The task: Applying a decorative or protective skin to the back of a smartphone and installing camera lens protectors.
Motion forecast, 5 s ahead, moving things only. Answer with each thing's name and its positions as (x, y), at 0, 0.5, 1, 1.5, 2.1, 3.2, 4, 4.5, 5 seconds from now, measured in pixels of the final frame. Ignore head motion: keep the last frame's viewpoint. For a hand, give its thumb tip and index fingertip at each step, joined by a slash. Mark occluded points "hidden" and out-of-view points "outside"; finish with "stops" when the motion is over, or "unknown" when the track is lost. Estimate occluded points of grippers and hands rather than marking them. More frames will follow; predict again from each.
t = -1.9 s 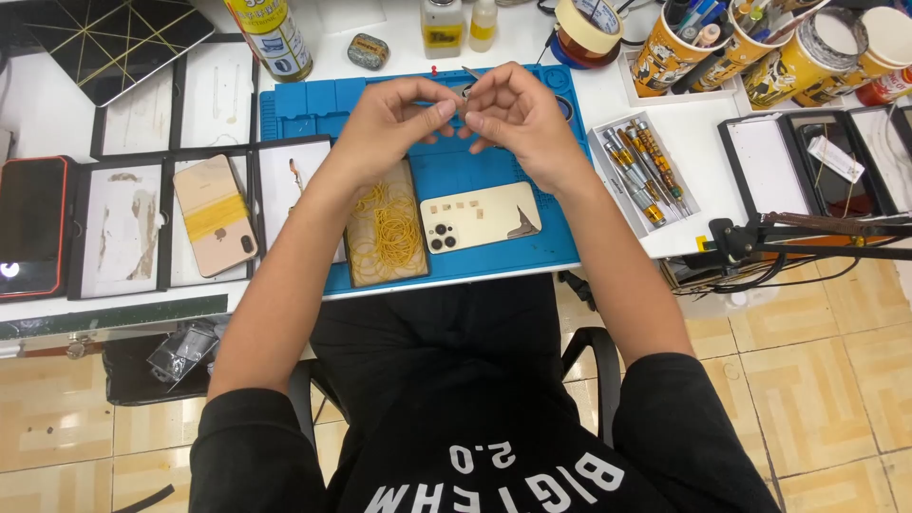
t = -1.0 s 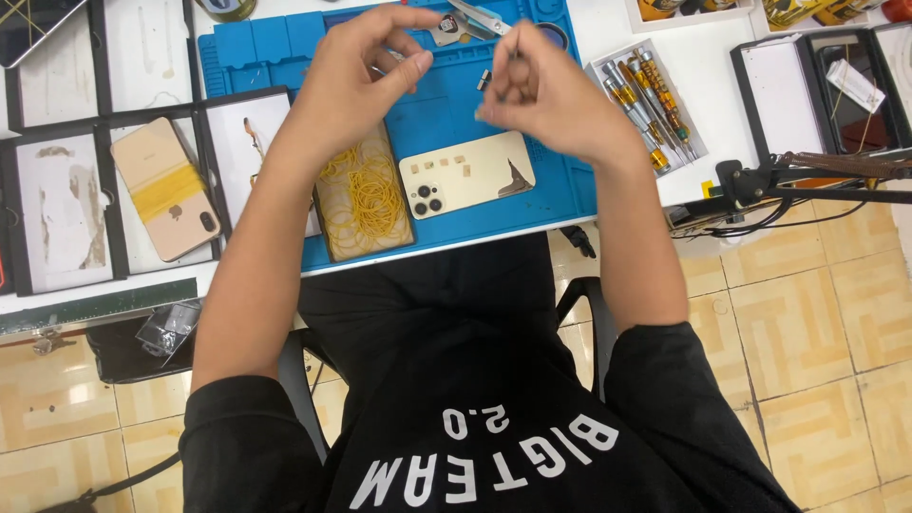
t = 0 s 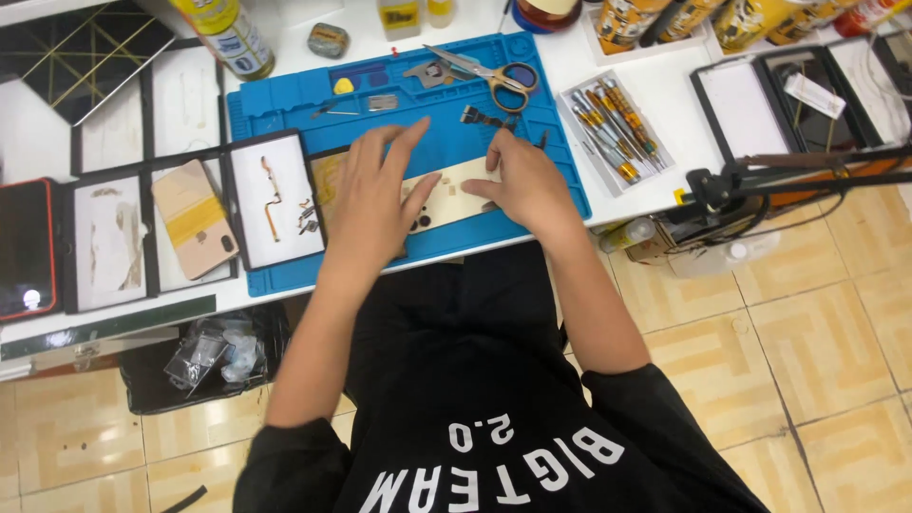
cream smartphone with cracked corner: (453, 194) (453, 194) (453, 194) (453, 194) (474, 199) (438, 188) (434, 181) stops
metal tweezers with orange end: hidden hidden (630, 122) (643, 108) (585, 250) (504, 248) (478, 236) stops
left hand: (431, 175)/(426, 122) (474, 223)/(480, 194) (431, 232)/(420, 204) (454, 236)/(436, 193) (442, 231)/(492, 170) (471, 244)/(445, 205) (454, 228)/(428, 201) stops
right hand: (471, 184)/(489, 168) (534, 170)/(550, 157) (642, 145)/(637, 134) (654, 149)/(658, 143) (552, 231)/(554, 216) (478, 222)/(469, 213) (453, 214)/(447, 205) stops

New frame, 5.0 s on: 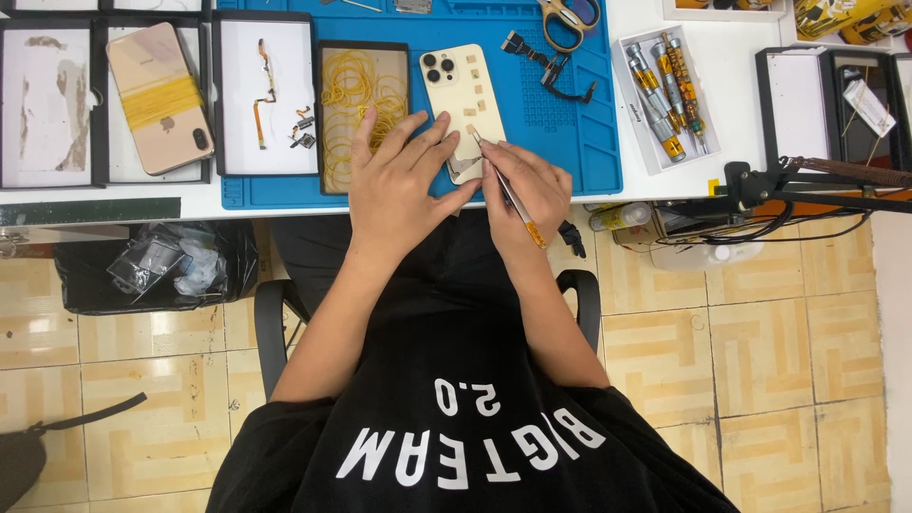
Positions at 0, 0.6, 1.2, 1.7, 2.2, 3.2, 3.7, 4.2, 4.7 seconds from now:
metal tweezers with orange end: (510, 192) (506, 192) (552, 183) (561, 208) (553, 167) (511, 159) (562, 158) (564, 155) (532, 160)
small tan adhesive piece: (472, 130) (472, 130) (487, 131) (479, 190) hidden hidden hidden hidden hidden
small tan adhesive piece: (469, 111) (469, 111) (469, 111) (469, 111) (469, 111) (469, 111) (480, 139) hidden hidden
left hand: (480, 175)/(457, 138) (479, 175)/(456, 137) (471, 163)/(460, 109) (477, 191)/(486, 187) (444, 159)/(450, 150) (470, 167)/(467, 152) (468, 149)/(480, 141) (455, 136)/(463, 129) (464, 141)/(470, 133)
right hand: (488, 157)/(484, 145) (478, 161)/(479, 144) (523, 158)/(508, 142) (525, 192)/(506, 184) (522, 142)/(516, 126) (486, 133)/(485, 118) (514, 142)/(494, 138) (531, 139)/(515, 128) (508, 142)/(500, 124)

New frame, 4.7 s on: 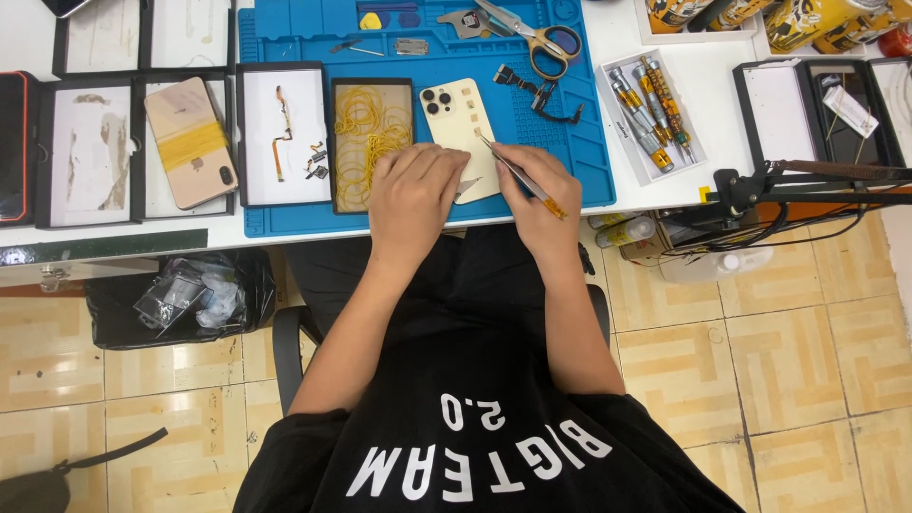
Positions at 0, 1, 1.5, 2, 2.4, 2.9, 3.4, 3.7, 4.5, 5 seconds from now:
metal tweezers with orange end: (523, 177) (548, 172) (535, 164) (523, 156) (511, 159) (536, 156) (543, 156) (546, 138) (504, 139) (541, 155)
small tan adhesive piece: (477, 131) (483, 166) hidden hidden hidden hidden hidden hidden hidden hidden
small tan adhesive piece: (473, 117) (473, 117) (473, 117) (473, 117) (473, 117) (470, 136) (476, 169) hidden hidden hidden
small tan adhesive piece: (470, 104) (470, 104) (470, 104) (470, 104) (470, 104) (470, 104) (470, 104) (470, 104) (470, 104) (473, 161)
left hand: (460, 164)/(465, 157) (462, 178)/(479, 164) (453, 173)/(462, 159) (451, 165)/(456, 158) (456, 166)/(460, 160) (454, 167)/(462, 159) (460, 184)/(472, 171) (458, 185)/(468, 168) (456, 182)/(467, 168) (451, 178)/(464, 157)
right hand: (500, 162)/(491, 147) (506, 159)/(492, 157) (497, 156)/(483, 154) (499, 149)/(492, 129) (491, 150)/(483, 134) (505, 153)/(496, 140) (510, 159)/(498, 159) (517, 134)/(515, 115) (488, 131)/(477, 115) (504, 159)/(493, 151)

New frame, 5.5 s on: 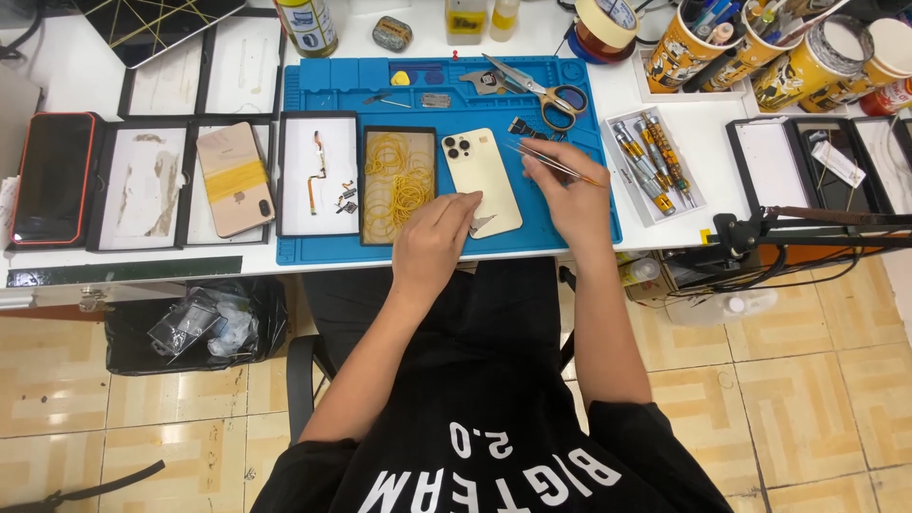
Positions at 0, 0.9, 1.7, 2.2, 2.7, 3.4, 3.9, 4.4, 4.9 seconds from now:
metal tweezers with orange end: (553, 164) (554, 138) (535, 55) (520, 57) (536, 55) (508, 54) (510, 53) (519, 47) (500, 59)
small tan adhesive piece: (483, 140) (491, 122) (470, 68) hidden hidden hidden hidden hidden hidden
left hand: (471, 210)/(477, 198) (475, 202)/(484, 192) (460, 65)/(472, 58) (453, 60)/(466, 49) (453, 57)/(455, 45) (469, 74)/(482, 67) (479, 83)/(482, 80) (480, 91)/(483, 79) (467, 93)/(472, 74)
right hand: (526, 157)/(522, 141) (524, 130)/(516, 121) (504, 54)/(485, 57) (516, 41)/(488, 65) (522, 40)/(513, 68) (479, 77)/(474, 88) (477, 82)/(478, 86) (482, 81)/(478, 79) (472, 88)/(468, 88)

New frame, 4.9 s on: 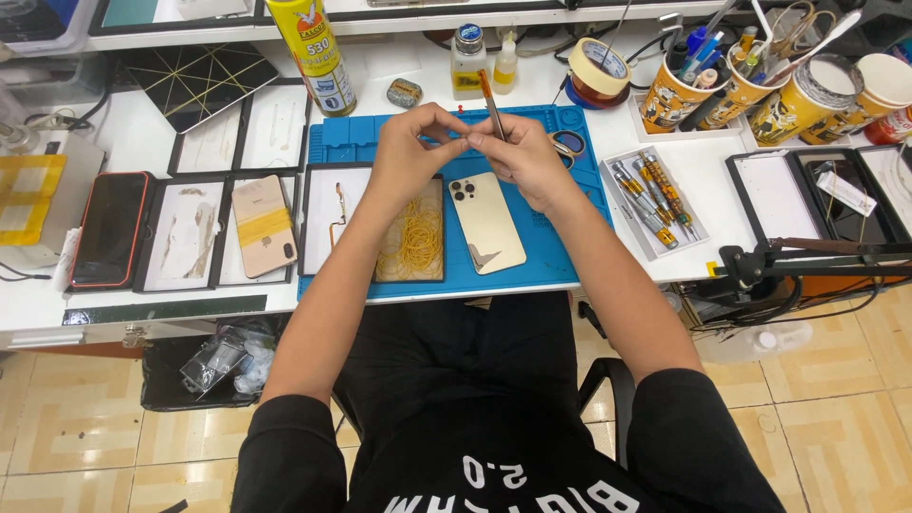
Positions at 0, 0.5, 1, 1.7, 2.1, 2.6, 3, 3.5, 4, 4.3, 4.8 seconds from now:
metal tweezers with orange end: (493, 111) (493, 110) (499, 112) (669, 186) (648, 185) (651, 194) stops
left hand: (466, 141)/(469, 125) (471, 138)/(476, 122) (468, 134)/(480, 132) (417, 325)/(417, 322) (295, 372)/(289, 371) (226, 367)/(218, 367) (190, 371)/(192, 362) (30, 444)/(58, 430) (50, 505)/(50, 487) (209, 347)/(195, 338) (435, 224)/(434, 203)
right hand: (470, 137)/(467, 137) (476, 133)/(473, 137) (489, 125)/(479, 129) (667, 184)/(674, 161) (627, 177)/(621, 161) (540, 200)/(539, 185) (534, 204)/(530, 188) (539, 199)/(545, 180) (542, 201)/(537, 184) (541, 198)/(536, 182) (540, 208)/(544, 201)

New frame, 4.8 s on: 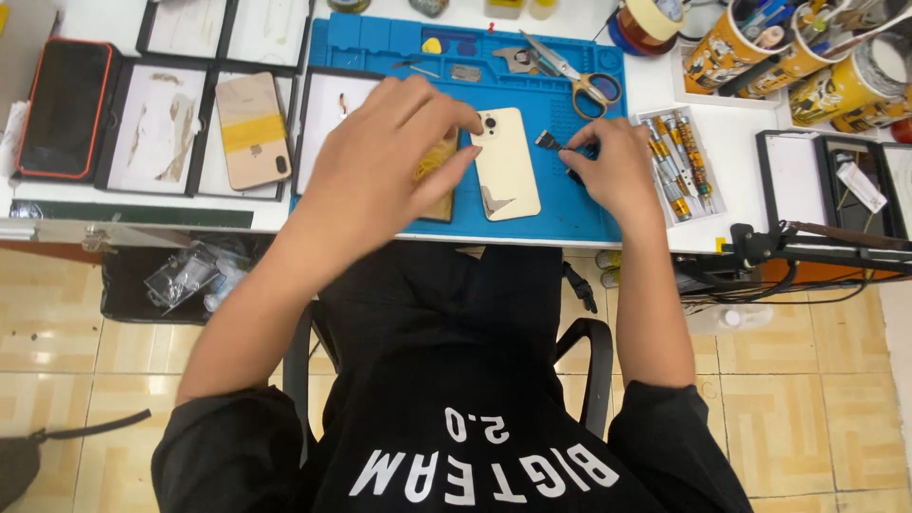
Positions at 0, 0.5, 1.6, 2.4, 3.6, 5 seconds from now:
black flex cable: (570, 151) (557, 77) (517, 166) (510, 166) (502, 169) (513, 169)
left hand: (468, 155)/(471, 130) (509, 183)/(503, 109) (480, 182)/(507, 85) (494, 126)/(514, 98) (494, 164)/(493, 155) (504, 175)/(508, 188)
right hand: (566, 157)/(572, 150) (559, 75)/(554, 15) (520, 130)/(519, 126) (510, 126)/(529, 136) (523, 118)/(526, 126) (514, 119)/(513, 121)

